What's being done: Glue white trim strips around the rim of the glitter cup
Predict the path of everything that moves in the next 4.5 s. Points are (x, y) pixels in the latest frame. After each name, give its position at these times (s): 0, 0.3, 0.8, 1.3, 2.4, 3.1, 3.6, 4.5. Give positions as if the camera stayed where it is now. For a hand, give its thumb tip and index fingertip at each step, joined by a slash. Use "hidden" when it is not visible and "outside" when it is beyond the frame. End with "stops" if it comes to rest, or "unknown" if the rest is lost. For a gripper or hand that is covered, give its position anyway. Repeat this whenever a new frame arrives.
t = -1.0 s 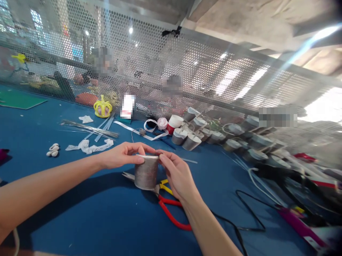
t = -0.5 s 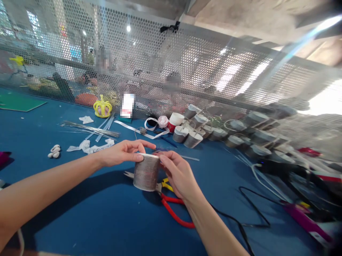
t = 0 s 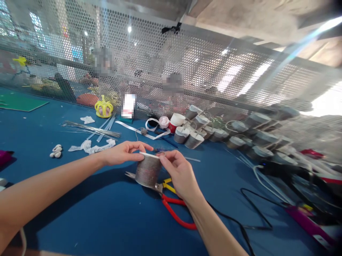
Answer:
silver glitter cup: (148, 170) (145, 171) (143, 172) (145, 164) (142, 158) (143, 155) stops
blue hot glue gun: (161, 151) (161, 151) (161, 151) hidden (173, 154) (181, 144) (173, 156) (171, 162)
thin silvery trim strip: (156, 156) (150, 156) (148, 159) (151, 143) (124, 133) stops
left hand: (145, 158)/(143, 160) (148, 167)/(146, 161) (147, 162)/(144, 163) (145, 160)/(145, 160) (142, 152)/(138, 154) (142, 148)/(138, 151) stops
right hand: (161, 156)/(164, 159) (155, 158)/(158, 161) (152, 160)/(155, 162) (162, 143)/(163, 146) (175, 150)/(180, 154) (173, 151)/(175, 155) (163, 160)/(163, 171) (168, 178)/(159, 169)

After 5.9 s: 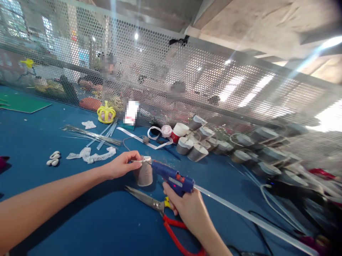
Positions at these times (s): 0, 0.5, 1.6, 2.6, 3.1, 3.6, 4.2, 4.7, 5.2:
silver glitter cup: (144, 172) (144, 172) (144, 173) (144, 173) (146, 165) (148, 168) (146, 175) (147, 181) (145, 180)
blue hot glue gun: (176, 178) (179, 176) (179, 178) (179, 171) (171, 158) hidden hidden hidden (159, 162)
thin silvery trim strip: (126, 146) (127, 147) (127, 147) (126, 147) (125, 144) (146, 157) (151, 163) (152, 166) (150, 166)
left hand: (142, 164)/(138, 165) (142, 164)/(138, 165) (142, 164)/(137, 166) (141, 165)/(138, 167) (141, 169)/(140, 172) (141, 174)/(143, 177) (144, 166)/(142, 167) (144, 170)/(142, 171) (140, 168)/(141, 167)
right hand: (166, 187)/(165, 191) (167, 182)/(169, 191) (166, 182)/(172, 194) (168, 175)/(170, 184) (167, 159)/(171, 169) (154, 152)/(150, 161) (162, 160)/(159, 158) (161, 162)/(161, 166) (157, 164)/(159, 167)

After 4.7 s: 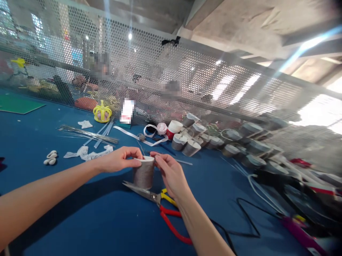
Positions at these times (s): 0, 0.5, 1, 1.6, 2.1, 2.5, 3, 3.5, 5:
silver glitter cup: (144, 174) (142, 173) (139, 174) (138, 176) (140, 174) (141, 174) (143, 173) (142, 167) (142, 166)
blue hot glue gun: hidden (154, 155) (154, 155) (154, 155) (154, 155) (154, 155) (165, 160) (174, 163) (171, 170)
thin silvery trim strip: (149, 160) (146, 160) (141, 160) (142, 157) (150, 158) (124, 142) (129, 145) stops
right hand: (156, 156)/(157, 160) (153, 157)/(155, 161) (147, 159)/(149, 163) (145, 161)/(147, 165) (155, 151)/(158, 155) (134, 136)/(135, 139) (166, 166)/(172, 167) (165, 168)/(165, 170) (162, 174)/(168, 182)

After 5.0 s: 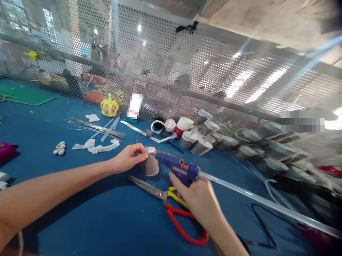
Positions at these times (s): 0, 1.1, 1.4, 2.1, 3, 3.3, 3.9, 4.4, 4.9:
blue hot glue gun: (181, 169) (185, 164) (185, 166) (186, 164) (184, 166) (181, 167) (187, 158) (172, 156) (170, 155)
thin silvery trim strip: (137, 138) (138, 138) (138, 138) (138, 139) (138, 138) (137, 139) (137, 138) (143, 143) (150, 149)
right hand: (171, 173)/(177, 181) (175, 169)/(180, 181) (173, 170)/(179, 181) (175, 168)/(180, 178) (172, 172)/(178, 180) (170, 173)/(177, 181) (176, 162)/(179, 169) (169, 154)/(173, 161) (152, 149)/(151, 155)

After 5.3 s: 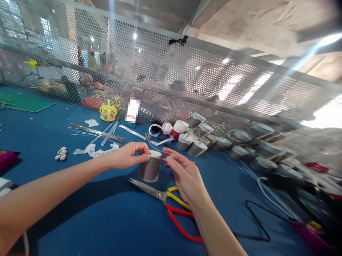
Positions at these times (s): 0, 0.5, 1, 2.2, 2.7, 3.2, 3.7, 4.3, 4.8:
silver glitter cup: (150, 166) (153, 173) (152, 176) (148, 175) (147, 176) (145, 179) (148, 174) (149, 170) (151, 167)
thin silvery trim strip: (156, 157) (157, 158) (157, 160) (152, 163) (151, 162) (151, 164) (155, 157) (131, 141) (131, 144)
left hand: (150, 157)/(147, 159) (151, 161)/(149, 162) (150, 161)/(149, 163) (151, 167)/(149, 168) (150, 167)/(150, 168) (151, 168)/(149, 169) (151, 168)/(148, 168) (150, 162)/(145, 162) (150, 163)/(146, 164)
right hand: (167, 157)/(168, 162) (167, 159)/(166, 161) (167, 162)/(167, 165) (159, 165)/(162, 169) (159, 166)/(162, 169) (156, 167)/(159, 169) (165, 158)/(167, 160) (148, 135)/(148, 134) (172, 167)/(177, 166)

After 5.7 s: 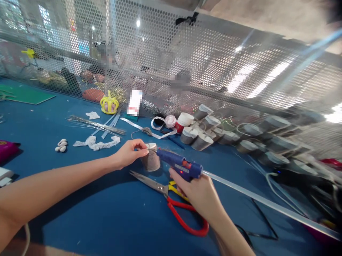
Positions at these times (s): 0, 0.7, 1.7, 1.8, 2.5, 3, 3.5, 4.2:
blue hot glue gun: (183, 166) (184, 164) (186, 163) (189, 163) (188, 162) (187, 162) (189, 161) (187, 150)
right hand: (177, 180)/(169, 172) (177, 178)/(170, 173) (177, 169)/(174, 177) (178, 168)/(176, 177) (174, 166)/(179, 178) (174, 166)/(178, 178) (175, 165)/(179, 177) (180, 151)/(181, 158)

